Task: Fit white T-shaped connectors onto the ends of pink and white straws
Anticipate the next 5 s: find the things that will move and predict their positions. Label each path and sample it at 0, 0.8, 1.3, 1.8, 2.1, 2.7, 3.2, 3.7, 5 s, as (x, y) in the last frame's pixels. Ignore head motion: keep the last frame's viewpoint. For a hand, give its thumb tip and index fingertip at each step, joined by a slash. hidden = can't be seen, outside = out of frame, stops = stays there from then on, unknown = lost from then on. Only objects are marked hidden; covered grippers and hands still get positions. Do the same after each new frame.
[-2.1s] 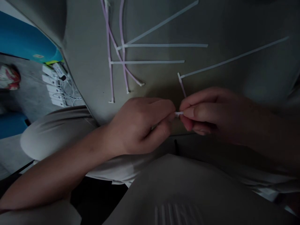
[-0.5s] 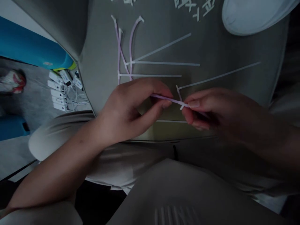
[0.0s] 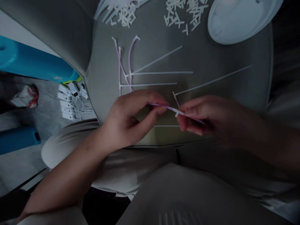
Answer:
pink straws joined by a white T-connector: (177, 112) (175, 116) (209, 75) (206, 107) (201, 101) (183, 113) (183, 110) (186, 108) (181, 114)
white straw: (168, 126) (168, 126) (168, 126) (144, 132) (164, 107) hidden (164, 131) hidden (155, 123)
left hand: (164, 108)/(168, 110) (166, 108)/(170, 109) (188, 133)/(185, 123) (188, 126)/(185, 126) (168, 105)/(169, 112) (188, 111)/(179, 119) (180, 112)/(179, 120) (187, 114)/(180, 124) (188, 99)/(170, 115)
right hand: (181, 116)/(185, 132) (169, 115)/(171, 121) (203, 69)/(203, 87) (200, 103)/(199, 99) (193, 107)/(190, 96) (176, 120)/(174, 113) (174, 115)/(180, 114) (175, 111)/(183, 114) (180, 115)/(184, 126)

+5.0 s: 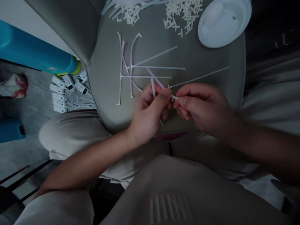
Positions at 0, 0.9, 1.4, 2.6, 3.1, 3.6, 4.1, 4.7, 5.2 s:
white straw: (154, 91) (151, 95) (151, 93) (151, 95) (152, 95) (152, 95) (147, 87) (151, 88) (158, 91)
left hand: (179, 83)/(165, 98) (182, 86)/(165, 100) (183, 84)/(167, 98) (182, 84)/(170, 105) (183, 82)/(171, 107) (188, 85)/(171, 107) (171, 82)/(165, 93) (178, 92)/(170, 94) (179, 91)/(172, 99)
right hand: (173, 99)/(175, 107) (175, 102)/(181, 107) (176, 100)/(181, 108) (174, 104)/(180, 113) (172, 104)/(181, 114) (174, 103)/(180, 113) (177, 101)/(185, 113) (178, 98)/(183, 108) (175, 92)/(176, 102)

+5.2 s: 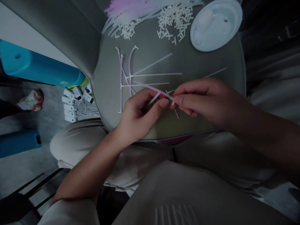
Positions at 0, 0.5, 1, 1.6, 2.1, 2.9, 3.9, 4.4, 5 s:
pink straws joined by a white T-connector: (172, 100) (173, 92) (173, 94) (172, 98) (172, 101) (172, 102) (172, 104) (171, 105) (171, 100)
white straw: (154, 99) (166, 101) (165, 100) (167, 104) (167, 106) (168, 107) (168, 108) (168, 109) (166, 104)
left hand: (172, 98)/(169, 105) (168, 103)/(172, 112) (166, 103)/(170, 110) (170, 107)/(173, 116) (171, 106)/(172, 117) (171, 108)/(168, 120) (170, 110)/(168, 121) (170, 111)/(167, 123) (168, 105)/(170, 114)
right hand: (172, 98)/(172, 108) (168, 93)/(171, 99) (167, 95)/(174, 102) (168, 100)/(175, 106) (169, 101)/(177, 106) (171, 102)/(176, 107) (174, 106)/(182, 112) (173, 108)/(180, 114) (169, 102)/(174, 108)

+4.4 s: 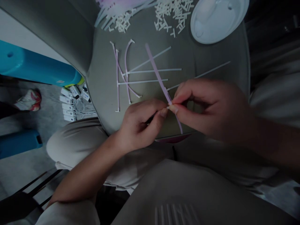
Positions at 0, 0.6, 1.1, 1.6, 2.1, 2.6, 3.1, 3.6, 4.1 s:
pink straws joined by a white T-connector: (170, 104) (170, 98) (172, 95) (172, 97) (171, 99) (170, 101) (171, 100) (170, 103) (171, 103)
white straw: (167, 108) (165, 103) (156, 102) (153, 106) (153, 109) (153, 110) (154, 110) (154, 112) (154, 113)
left hand: (169, 110)/(166, 122) (167, 103)/(169, 113) (166, 101)/(164, 105) (164, 103)/(164, 109) (167, 104)/(163, 111) (166, 106)/(165, 112) (166, 106)/(162, 113) (165, 109)/(163, 116) (166, 109)/(164, 116)
right hand: (172, 106)/(180, 113) (168, 100)/(173, 106) (170, 96)/(174, 100) (171, 98)/(176, 103) (170, 101)/(175, 105) (169, 105)/(177, 109) (170, 103)/(177, 107) (170, 107)/(177, 110) (171, 107)/(176, 111)

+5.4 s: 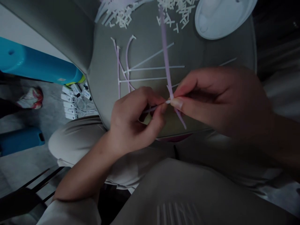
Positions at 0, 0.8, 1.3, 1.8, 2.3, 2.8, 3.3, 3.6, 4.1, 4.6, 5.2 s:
pink straws joined by a white T-connector: (172, 97) (170, 98) (170, 101) (177, 89) (173, 95) (171, 98) (169, 101) (169, 103) (169, 104) (169, 106) (170, 107)
white straw: (152, 109) (151, 105) (152, 107) (151, 94) (150, 101) (164, 101) (163, 104) (163, 106) (151, 112) (152, 113) (165, 110)
left hand: (165, 105)/(164, 112) (166, 103)/(166, 105) (167, 106)/(168, 107) (163, 98)/(165, 92) (162, 96)/(164, 103) (161, 102)/(158, 114) (159, 105)/(156, 117) (159, 105)/(157, 116) (160, 105)/(156, 119) (163, 105)/(160, 119) (165, 108)/(160, 122)
right hand: (171, 99)/(176, 106) (169, 98)/(169, 107) (170, 102)/(171, 111) (175, 88)/(176, 98) (168, 95)/(172, 105) (170, 100)/(171, 107) (167, 103)/(169, 107) (166, 105)/(169, 109) (165, 108)/(168, 111) (166, 109)/(170, 112) (165, 110)/(170, 113)

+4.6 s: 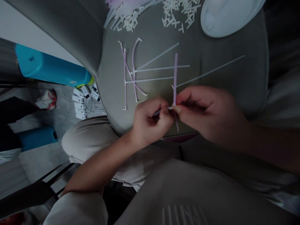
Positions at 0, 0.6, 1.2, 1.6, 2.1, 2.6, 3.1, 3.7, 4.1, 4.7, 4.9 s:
white straw: (157, 112) (171, 109) (171, 110) (171, 109) (171, 109) (171, 107) (169, 108) (163, 109) (160, 107) (161, 109) (160, 110)
left hand: (169, 104)/(166, 118) (171, 108)/(166, 122) (170, 109)/(166, 121) (169, 110)/(167, 121) (167, 110)/(165, 121) (170, 109)/(166, 121) (168, 110)/(164, 122) (171, 107)/(168, 108) (170, 105)/(170, 108) stops
right hand: (171, 108)/(175, 111) (171, 110)/(176, 112) (172, 110)/(174, 112) (172, 109)/(174, 112) (172, 110)/(174, 112) (172, 108)/(173, 112) (172, 106)/(166, 110) (171, 101)/(169, 107) (173, 100)/(170, 107) (174, 101)/(172, 109) (175, 101)/(172, 110)

